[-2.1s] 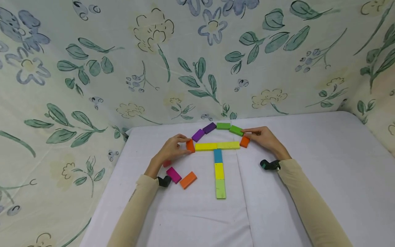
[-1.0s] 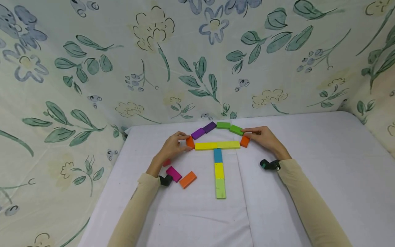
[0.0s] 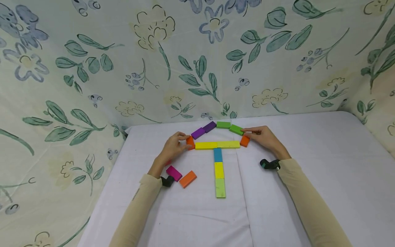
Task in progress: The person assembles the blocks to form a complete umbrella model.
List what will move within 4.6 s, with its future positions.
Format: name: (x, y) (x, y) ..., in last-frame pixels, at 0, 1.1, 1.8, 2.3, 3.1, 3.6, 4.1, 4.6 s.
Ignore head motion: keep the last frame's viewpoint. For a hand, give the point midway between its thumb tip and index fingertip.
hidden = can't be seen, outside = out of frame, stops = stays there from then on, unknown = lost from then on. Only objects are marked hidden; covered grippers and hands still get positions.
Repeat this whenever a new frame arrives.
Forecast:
long orange block: (188, 179) (188, 179) (188, 179) (188, 179) (188, 179) (187, 177) (196, 187) (211, 211)
left hand: (193, 141) (193, 142) (193, 142) (187, 144) (191, 173) (192, 178) (201, 189) (215, 213)

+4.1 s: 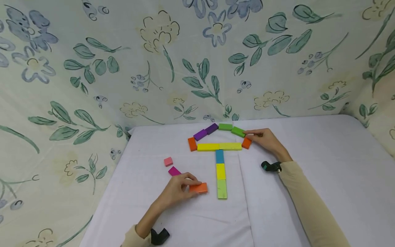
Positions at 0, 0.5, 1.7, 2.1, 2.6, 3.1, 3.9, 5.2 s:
long orange block: (198, 188) (213, 211) (214, 204) stops
left hand: (203, 190) (218, 214) (216, 205) (215, 205) (213, 203) (213, 203) (215, 203) (185, 178)

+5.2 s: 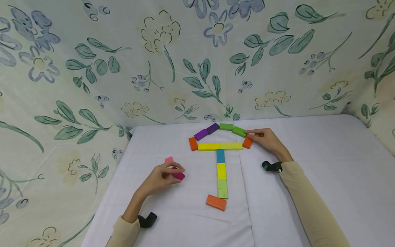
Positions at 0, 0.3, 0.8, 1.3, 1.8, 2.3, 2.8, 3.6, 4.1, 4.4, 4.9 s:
magenta block: (178, 175) (177, 175) (178, 178) (195, 189) (199, 193) stops
small pink block: (169, 160) (169, 160) (169, 160) (169, 160) (169, 160) (169, 160) (169, 160) (169, 160) (169, 161) (169, 161) (181, 168)
left hand: (185, 178) (181, 177) (182, 178) (199, 190) (203, 195) (202, 193) (203, 191) (176, 163) (172, 162) (172, 163) (184, 170)

